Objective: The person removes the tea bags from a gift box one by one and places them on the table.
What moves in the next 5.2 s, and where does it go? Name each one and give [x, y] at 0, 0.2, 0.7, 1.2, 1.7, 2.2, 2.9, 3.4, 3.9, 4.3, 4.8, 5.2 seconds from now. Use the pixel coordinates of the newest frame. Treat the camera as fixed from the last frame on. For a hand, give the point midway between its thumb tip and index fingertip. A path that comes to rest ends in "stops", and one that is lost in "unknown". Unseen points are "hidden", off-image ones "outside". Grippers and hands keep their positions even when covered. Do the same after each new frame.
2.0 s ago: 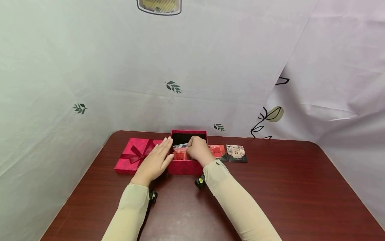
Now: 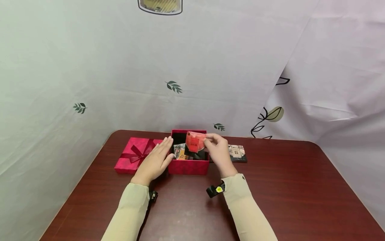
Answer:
red and black tea bag: [196, 144] [202, 143] [221, 141] [240, 140] [252, 145] [257, 151] stops
right hand: [201, 139] [209, 136] [231, 135] [250, 134] [261, 138] [266, 145] [266, 150] [260, 147] [241, 141] [224, 140] [204, 139] [192, 140]

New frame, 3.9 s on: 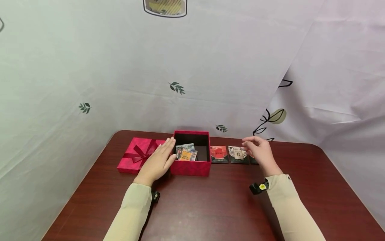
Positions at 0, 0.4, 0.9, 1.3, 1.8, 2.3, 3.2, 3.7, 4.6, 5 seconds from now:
right hand: [243, 142] [226, 141] [206, 140] [195, 140] [189, 141] [188, 150] [187, 152] [185, 151] [183, 151] [182, 147]

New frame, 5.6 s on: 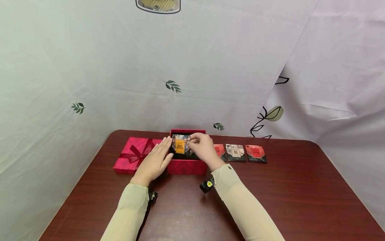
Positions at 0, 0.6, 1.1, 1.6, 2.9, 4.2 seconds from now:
tea bag with orange label: [181, 147] [191, 144] [204, 143] [221, 143] [221, 165] [218, 172]
right hand: [184, 142] [199, 141] [215, 140] [231, 142] [227, 160] [225, 168]

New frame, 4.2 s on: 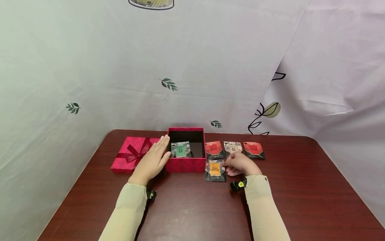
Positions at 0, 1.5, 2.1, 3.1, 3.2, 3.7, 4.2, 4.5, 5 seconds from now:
right hand: [223, 166] [207, 142] [190, 138] [182, 143] [182, 143] [182, 147] stops

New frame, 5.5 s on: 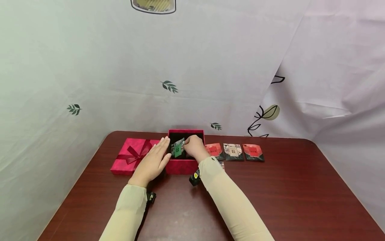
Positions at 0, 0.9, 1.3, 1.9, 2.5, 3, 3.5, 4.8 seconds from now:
tea bag with green label: [177, 149] [183, 142] [189, 142] [203, 144] [222, 146] [229, 153] [234, 162] [236, 172]
right hand: [181, 148] [189, 139] [195, 139] [212, 142] [231, 145] [239, 151] [242, 161] [246, 172]

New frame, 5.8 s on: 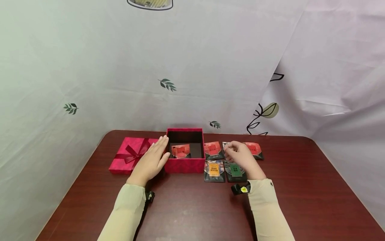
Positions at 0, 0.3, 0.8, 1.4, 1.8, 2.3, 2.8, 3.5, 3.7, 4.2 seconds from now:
right hand: [223, 150] [216, 147] [201, 148] [184, 139] [181, 139] [181, 143] [180, 145] [179, 146] stops

